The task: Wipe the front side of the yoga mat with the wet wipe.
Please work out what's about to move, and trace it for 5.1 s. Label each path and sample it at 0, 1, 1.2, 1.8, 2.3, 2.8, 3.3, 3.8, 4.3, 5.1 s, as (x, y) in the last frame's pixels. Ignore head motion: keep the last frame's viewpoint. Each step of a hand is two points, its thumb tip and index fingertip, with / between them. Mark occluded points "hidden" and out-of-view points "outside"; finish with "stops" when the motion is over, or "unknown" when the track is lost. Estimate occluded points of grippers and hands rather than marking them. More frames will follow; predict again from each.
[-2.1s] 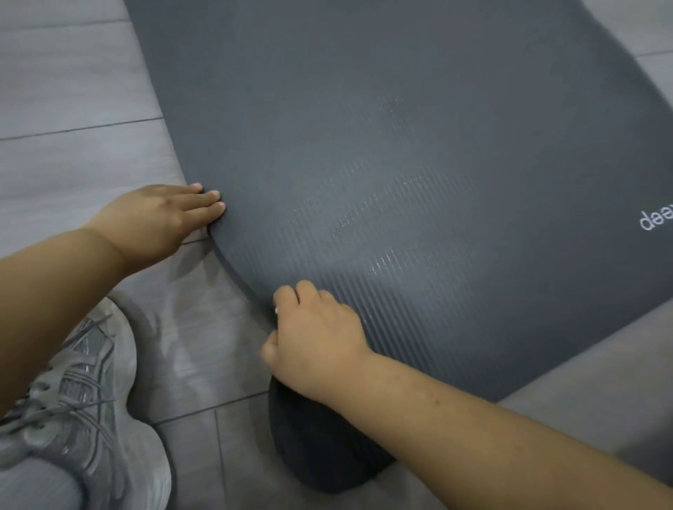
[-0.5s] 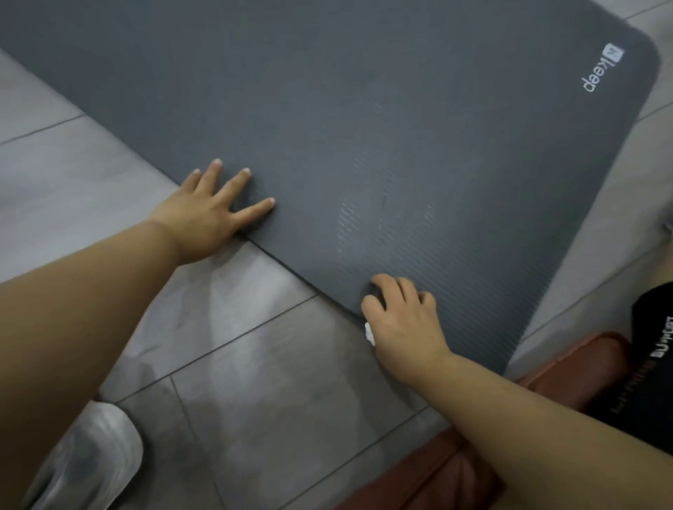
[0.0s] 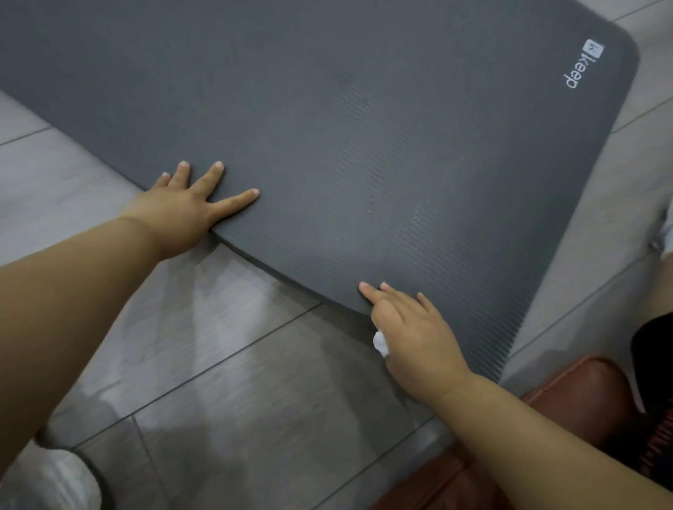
gray yoga mat: (342, 131) (199, 146) (201, 159) (227, 194) stops
white wet wipe: (380, 343) (432, 311) (461, 295) (437, 270) (355, 327) (366, 297) (370, 247) (357, 200) (300, 186) (196, 231)
left hand: (207, 209)/(255, 183) (233, 335)/(277, 293) (286, 349)/(325, 304) (311, 370)/(297, 319) (275, 352)/(272, 309) (236, 329)/(216, 286) (201, 314)/(173, 263) (191, 299)/(179, 261) (167, 299)/(119, 228) (169, 295)/(129, 223)
right hand: (379, 326)/(376, 323) (445, 309)/(429, 285) (463, 312)/(464, 294) (434, 272)/(445, 271) (360, 337)/(348, 327) (376, 303)/(363, 290) (381, 256)/(375, 240) (367, 203)/(365, 194) (305, 182)/(310, 173) (214, 234)/(211, 236)

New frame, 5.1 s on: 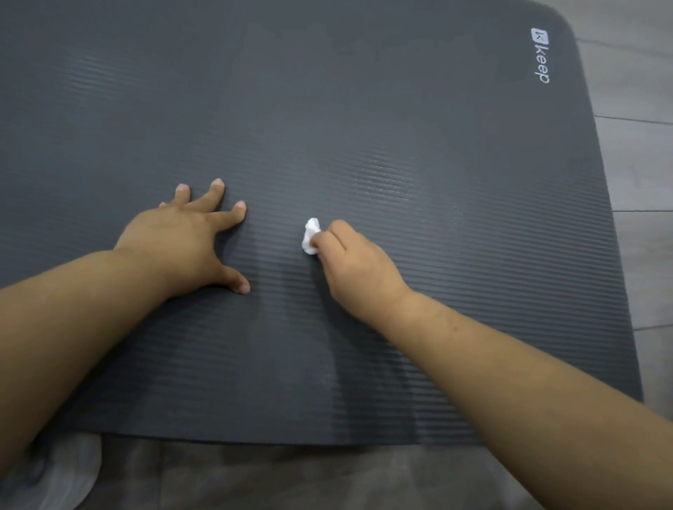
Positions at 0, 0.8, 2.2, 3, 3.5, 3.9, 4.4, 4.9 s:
gray yoga mat: (310, 200) (310, 200) (310, 200) (310, 200) (259, 147) (325, 168) (376, 214) (376, 214)
white wet wipe: (310, 236) (425, 143) (254, 293) (368, 354) (360, 350) (562, 312) (523, 347) (451, 341)
left hand: (257, 285)/(249, 198) (259, 285)/(248, 193) (213, 261)/(194, 189) (206, 357)/(204, 304) (175, 382)/(213, 330) (417, 383)/(417, 364) (389, 381)/(381, 319) (323, 389)/(337, 305)
right hand: (327, 247)/(319, 246) (429, 158)/(441, 146) (258, 336)/(261, 300) (363, 381)/(373, 338) (379, 437)/(369, 392) (578, 381)/(573, 349) (510, 360)/(518, 343) (459, 354)/(459, 331)

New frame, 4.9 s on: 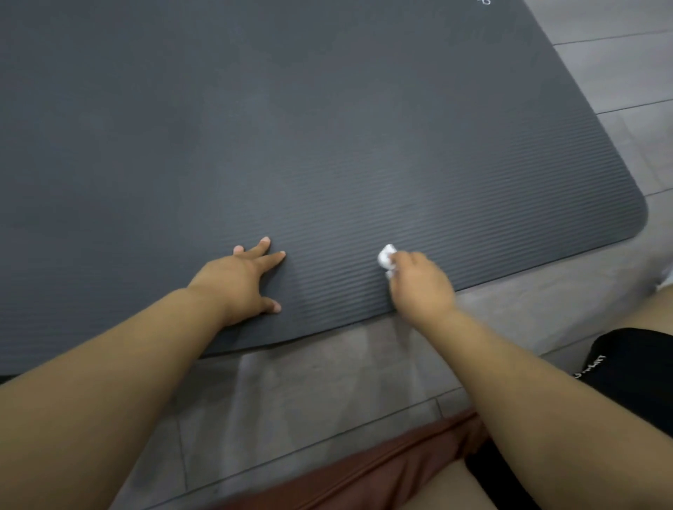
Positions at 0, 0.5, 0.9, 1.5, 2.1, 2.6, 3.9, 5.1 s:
white wet wipe: (387, 259) (358, 264) (253, 315) (262, 275) (239, 268) (213, 257) (186, 177) (195, 188)
left hand: (282, 306)/(284, 245) (260, 290)/(256, 231) (249, 285)/(241, 224) (221, 275)/(196, 207) (193, 233)/(197, 197) (199, 241)/(177, 178) (143, 206)/(114, 161) (136, 202)/(116, 172)
right hand: (393, 266)/(394, 250) (364, 265)/(371, 263) (273, 328)/(262, 322) (272, 279)/(266, 278) (247, 266)/(240, 265) (217, 262)/(215, 259) (198, 182)/(195, 182) (204, 198)/(202, 194)

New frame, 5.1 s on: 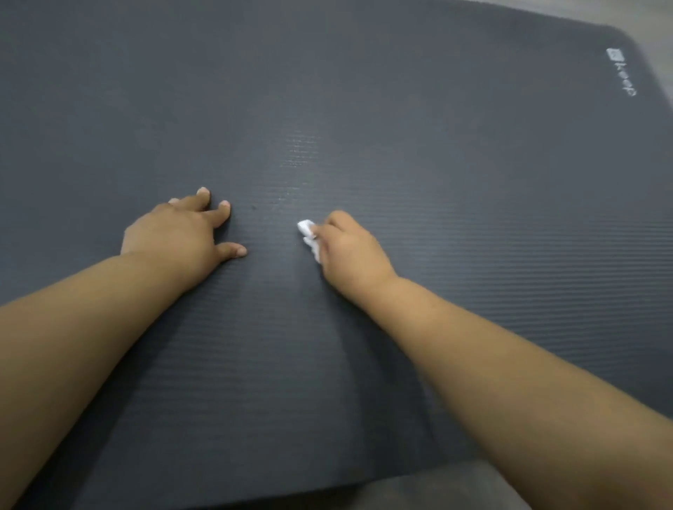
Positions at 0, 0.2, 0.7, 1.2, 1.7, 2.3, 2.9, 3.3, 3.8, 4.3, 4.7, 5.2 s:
gray yoga mat: (321, 221) (321, 221) (321, 221) (321, 221) (321, 221) (321, 221) (382, 193) (473, 214) (356, 236) stops
white wet wipe: (309, 234) (387, 224) (404, 273) (379, 324) (349, 410) (347, 432) (476, 367) (617, 357) (556, 366) (509, 378) (373, 446) (402, 374)
left hand: (247, 242)/(228, 198) (258, 264)/(250, 237) (273, 309)/(251, 241) (270, 311)/(261, 282) (274, 393)/(264, 311) (273, 427)/(258, 371) (291, 432)/(361, 372) (480, 429)/(524, 386) (428, 426)/(431, 361) (414, 424)/(380, 320) (351, 412)/(365, 318) (351, 398)/(336, 295)
right hand: (318, 250)/(314, 242) (395, 223)/(395, 220) (416, 272)/(412, 267) (385, 324)/(390, 315) (366, 414)/(365, 415) (360, 446)/(344, 412) (496, 404)/(503, 400) (647, 381)/(630, 353) (568, 378)/(559, 359) (521, 385)/(515, 371) (393, 483)/(389, 465) (408, 389)/(395, 376)

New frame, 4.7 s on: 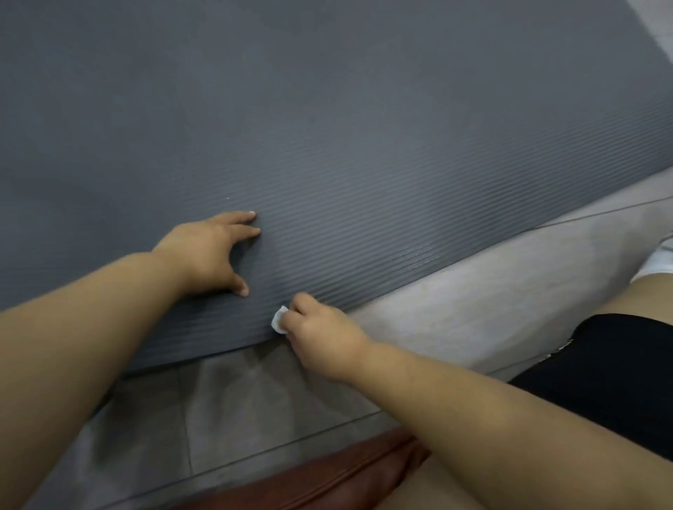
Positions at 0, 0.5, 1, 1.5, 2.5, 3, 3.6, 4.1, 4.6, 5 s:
white wet wipe: (279, 320) (297, 263) (354, 213) (366, 186) (259, 200) (232, 192) (243, 145) (170, 146) (196, 157) (294, 170)
left hand: (251, 293)/(259, 224) (252, 285)/(232, 210) (234, 265)/(228, 209) (209, 239)/(213, 201) (204, 225)/(185, 182) (197, 212)/(185, 178) (185, 206)/(176, 179) (172, 204)/(137, 148) (177, 209)/(140, 150) (176, 207)/(142, 166)
right hand: (298, 343)/(292, 330) (302, 272)/(293, 267) (361, 213)/(362, 205) (373, 184)/(371, 171) (275, 205)/(271, 210) (259, 201)/(244, 197) (256, 151)/(250, 149) (184, 141)/(176, 141) (203, 153)/(202, 152) (297, 166)/(303, 165)

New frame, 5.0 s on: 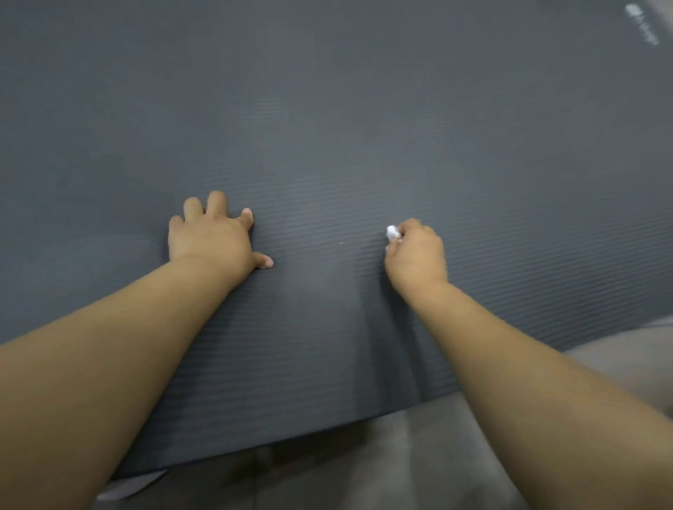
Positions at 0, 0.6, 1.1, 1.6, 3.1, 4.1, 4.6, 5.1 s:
gray yoga mat: (331, 195) (331, 195) (331, 195) (331, 195) (437, 201) (411, 223) stops
white wet wipe: (393, 233) (324, 331) (336, 376) (374, 386) (540, 340) (501, 325) (494, 295) (494, 268)
left hand: (275, 257)/(248, 209) (275, 345)/(263, 272) (282, 345)/(258, 286) (280, 345)/(265, 324) (425, 409)/(406, 396) (386, 377)/(392, 315) (350, 347)/(355, 270) (360, 346)/(364, 270)
right hand: (399, 231)/(402, 229) (330, 324)/(335, 322) (350, 377)/(348, 373) (388, 396)/(383, 377) (551, 353)/(535, 310) (515, 338)/(501, 322) (500, 295)/(502, 297) (497, 273)/(489, 267)

